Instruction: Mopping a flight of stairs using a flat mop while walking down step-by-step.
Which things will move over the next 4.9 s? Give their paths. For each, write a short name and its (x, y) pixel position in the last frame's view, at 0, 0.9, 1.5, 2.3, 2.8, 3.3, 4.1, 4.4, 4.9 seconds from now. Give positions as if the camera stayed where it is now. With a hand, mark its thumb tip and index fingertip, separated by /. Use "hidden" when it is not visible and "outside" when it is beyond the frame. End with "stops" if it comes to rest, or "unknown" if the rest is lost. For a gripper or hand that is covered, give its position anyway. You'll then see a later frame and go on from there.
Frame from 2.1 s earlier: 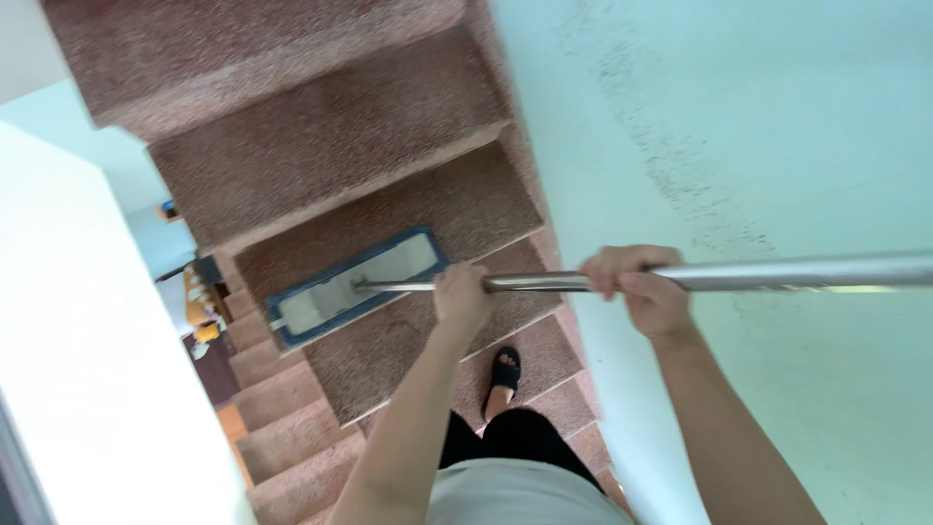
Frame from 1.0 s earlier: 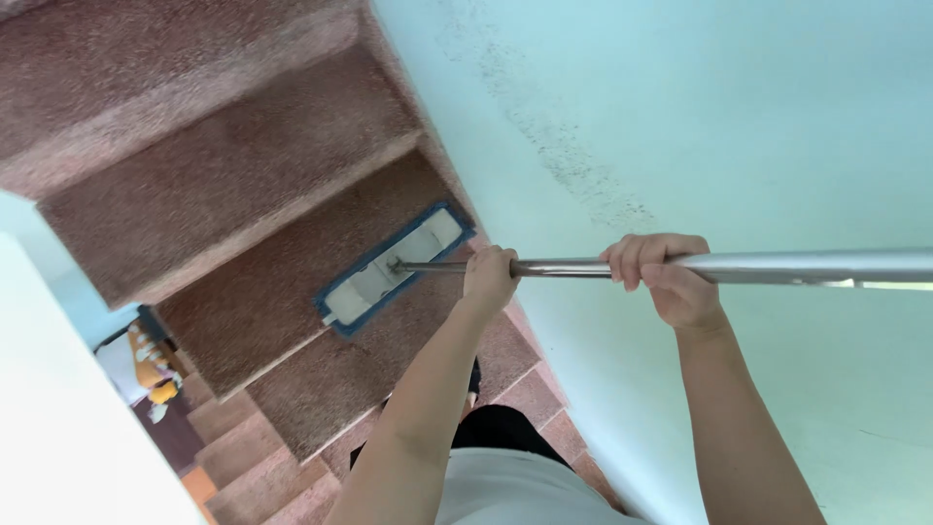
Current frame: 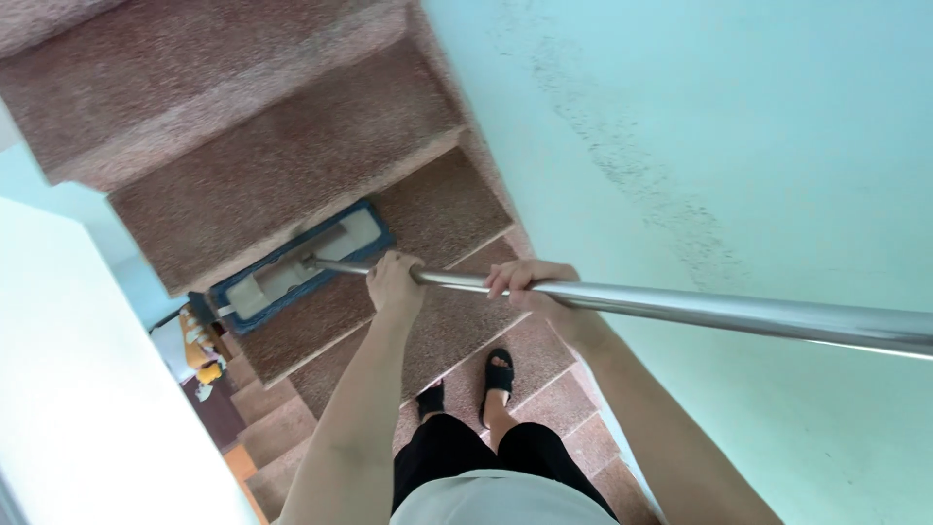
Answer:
flat mop with blue pad and steel handle: (455, 280) (623, 314) (548, 300) (602, 264) (560, 342) (414, 404) (584, 355) (615, 360) (483, 425)
left hand: (425, 287)/(423, 267) (567, 306)/(563, 310) (508, 279)/(506, 268) (548, 259)/(544, 267) (528, 338)/(532, 337) (406, 400)/(404, 387) (549, 332)/(544, 326) (575, 334)/(569, 328) (460, 415)/(453, 406)
right hand: (513, 298)/(517, 303) (736, 329)/(727, 336) (624, 351)/(622, 352) (679, 281)/(680, 283) (626, 357)/(619, 354) (439, 434)/(432, 438) (644, 389)/(640, 398) (681, 403)/(677, 411) (536, 449)/(536, 460)

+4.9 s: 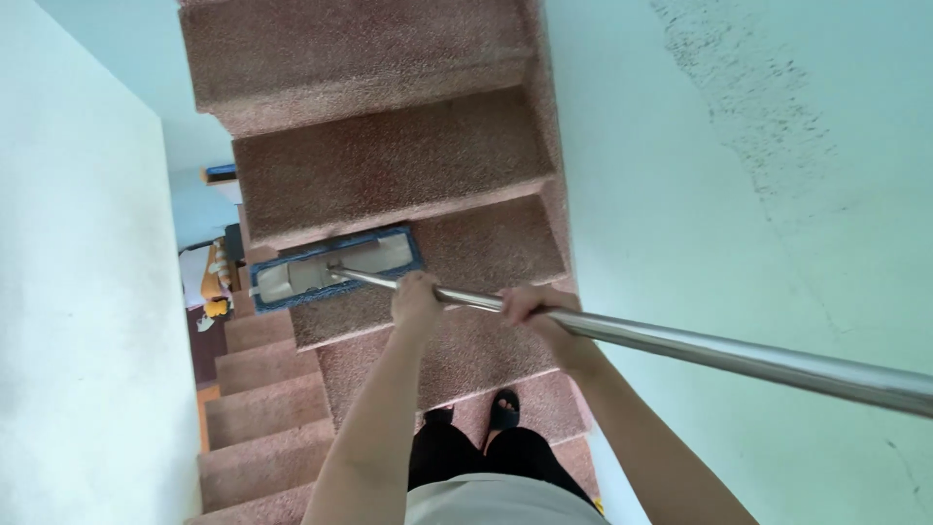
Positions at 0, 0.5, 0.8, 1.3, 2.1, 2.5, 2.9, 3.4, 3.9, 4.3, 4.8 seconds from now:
flat mop with blue pad and steel handle: (469, 299) (519, 290) (603, 287) (535, 289) (631, 306) (625, 304) (484, 300) (528, 301) (625, 321) (691, 373) (680, 333)
left hand: (446, 302)/(442, 293) (485, 288)/(481, 285) (576, 272)/(572, 274) (499, 281)/(495, 282) (590, 307)/(577, 301) (583, 303)/(574, 303) (453, 308)/(449, 307) (497, 299)/(486, 297) (588, 296)/(581, 296) (637, 365)/(617, 377) (615, 317)/(601, 321)
right hand: (523, 318)/(520, 324) (572, 317)/(574, 320) (653, 323)/(652, 329) (592, 311)/(596, 318) (719, 344)/(718, 348) (716, 329)/(719, 333) (540, 307)/(542, 315) (585, 330)/(590, 335) (684, 364)/(685, 366) (805, 409)/(800, 406) (815, 398)/(812, 402)

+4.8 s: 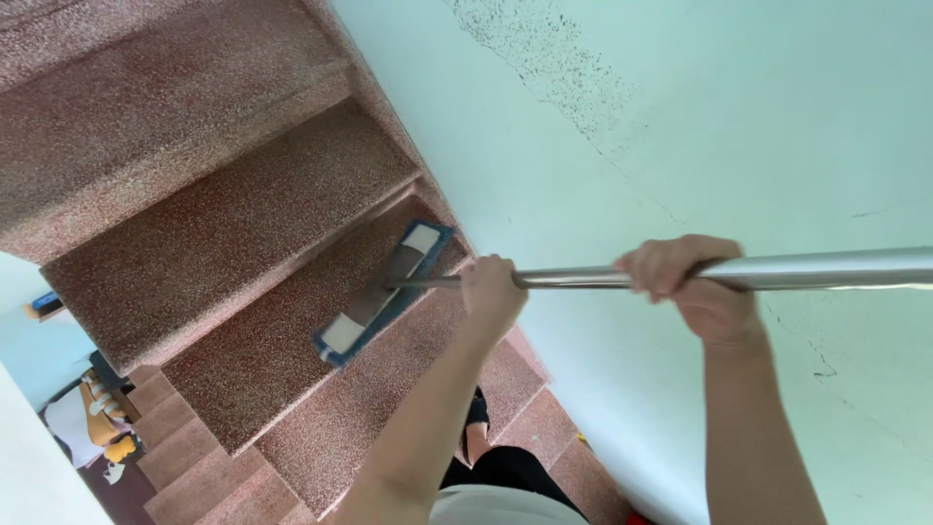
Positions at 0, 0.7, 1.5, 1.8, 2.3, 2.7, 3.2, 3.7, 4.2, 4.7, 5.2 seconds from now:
flat mop with blue pad and steel handle: (569, 277) (561, 264) (446, 336) (393, 380) (531, 305) (553, 305) (439, 375) (465, 375) (605, 341) (587, 374) (481, 443)
left hand: (517, 283)/(508, 291) (517, 278)/(511, 288) (439, 358)/(428, 361) (399, 390)/(377, 379) (516, 311)/(514, 317) (531, 312)/(527, 315) (436, 381)/(425, 387) (455, 382)/(437, 377) (572, 330)/(569, 327) (554, 365)/(548, 372) (455, 440)/(451, 438)
right hand: (673, 292)/(673, 295) (633, 261)/(634, 260) (488, 317)/(482, 320) (423, 369)/(417, 373) (571, 302)/(568, 304) (599, 300)/(596, 302) (475, 373)/(475, 376) (511, 376)/(510, 381) (662, 361)/(665, 366) (644, 389)/(645, 396) (533, 453)/(539, 460)

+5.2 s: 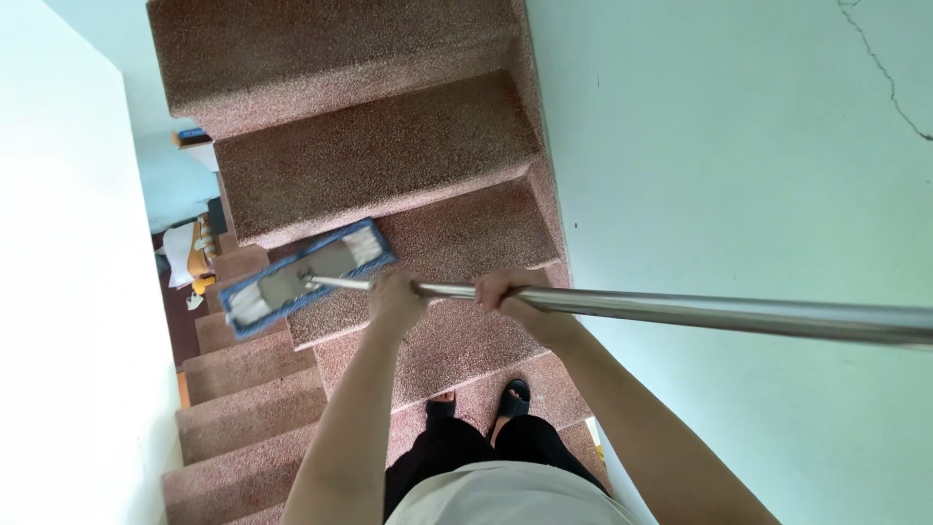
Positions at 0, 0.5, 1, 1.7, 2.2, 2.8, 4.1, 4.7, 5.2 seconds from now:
flat mop with blue pad and steel handle: (448, 292) (583, 281) (573, 293) (478, 292) (615, 298) (679, 374) (506, 359) (611, 352) (452, 386)
left hand: (428, 296)/(425, 294) (553, 279)/(549, 287) (541, 298)/(532, 306) (452, 295)/(445, 291) (575, 279)/(570, 282) (620, 357)/(606, 368) (504, 363)/(484, 349) (586, 347)/(577, 347) (440, 384)/(441, 381)
right hand: (495, 305)/(498, 312) (660, 299)/(653, 304) (658, 306)/(651, 313) (534, 312)/(533, 318) (674, 342)/(677, 344) (781, 417)/(773, 413) (534, 367)/(528, 369) (658, 373)/(656, 376) (486, 403)/(479, 408)

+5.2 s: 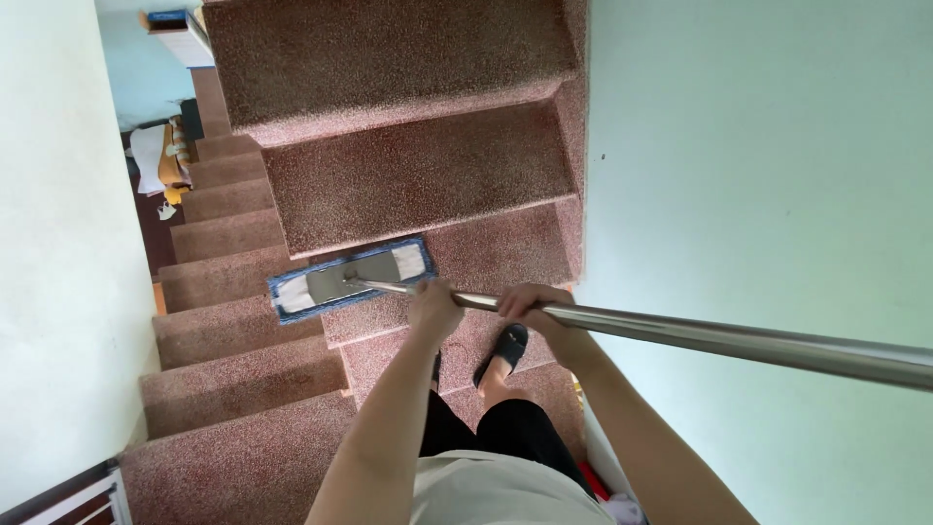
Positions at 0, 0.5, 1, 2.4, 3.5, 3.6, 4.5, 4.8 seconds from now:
flat mop with blue pad and steel handle: (478, 302) (525, 315) (674, 362) (668, 422) (530, 380) (530, 383) (634, 381) (619, 381)
left hand: (458, 302)/(458, 299) (501, 309)/(496, 303) (642, 329)/(642, 317) (625, 392)/(613, 392) (499, 369)/(495, 373) (496, 367)/(494, 370) (610, 339)/(604, 346) (584, 345)/(582, 352)
right hand: (523, 319)/(517, 321) (576, 342)/(572, 347) (730, 417)/(732, 421) (735, 482)/(730, 485) (590, 413)/(581, 419) (592, 419)/(583, 425) (679, 448)/(672, 450) (673, 443)/(666, 445)

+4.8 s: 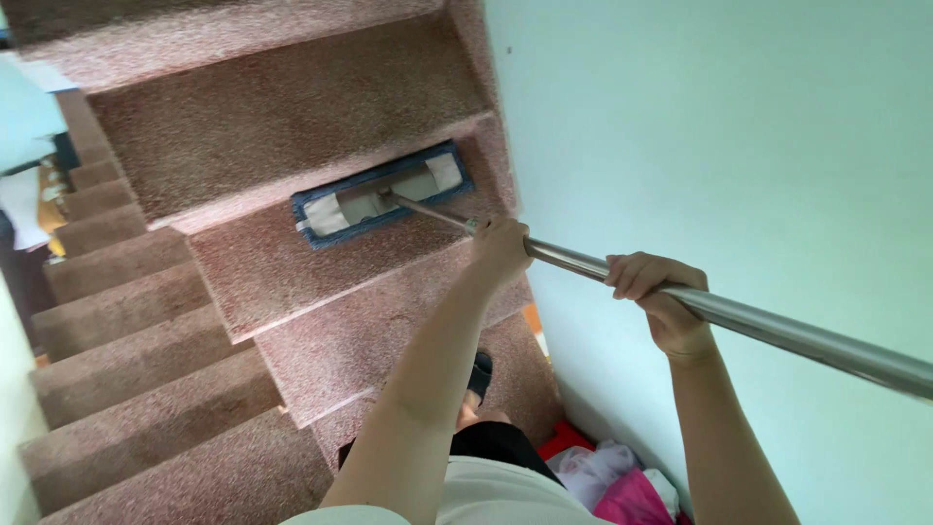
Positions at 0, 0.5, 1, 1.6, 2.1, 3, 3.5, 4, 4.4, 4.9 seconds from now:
flat mop with blue pad and steel handle: (567, 260) (415, 296) (618, 288) (625, 338) (444, 341) (609, 315) (519, 354) (463, 382) (597, 357) (676, 377)
left hand: (522, 243)/(522, 253) (392, 282)/(385, 292) (577, 257)/(568, 272) (579, 330)/(571, 339) (427, 341)/(422, 341) (579, 314)/(577, 291) (495, 344)/(489, 332) (418, 374)/(407, 363) (541, 336)/(534, 329) (602, 354)/(595, 360)
right hand: (643, 297)/(634, 297) (481, 327)/(484, 331) (717, 339)/(720, 347) (709, 384)/(714, 393) (488, 364)/(481, 360) (666, 355)/(672, 356) (577, 392)/(580, 388) (535, 397)/(536, 400) (702, 394)/(710, 411) (807, 413)/(800, 436)

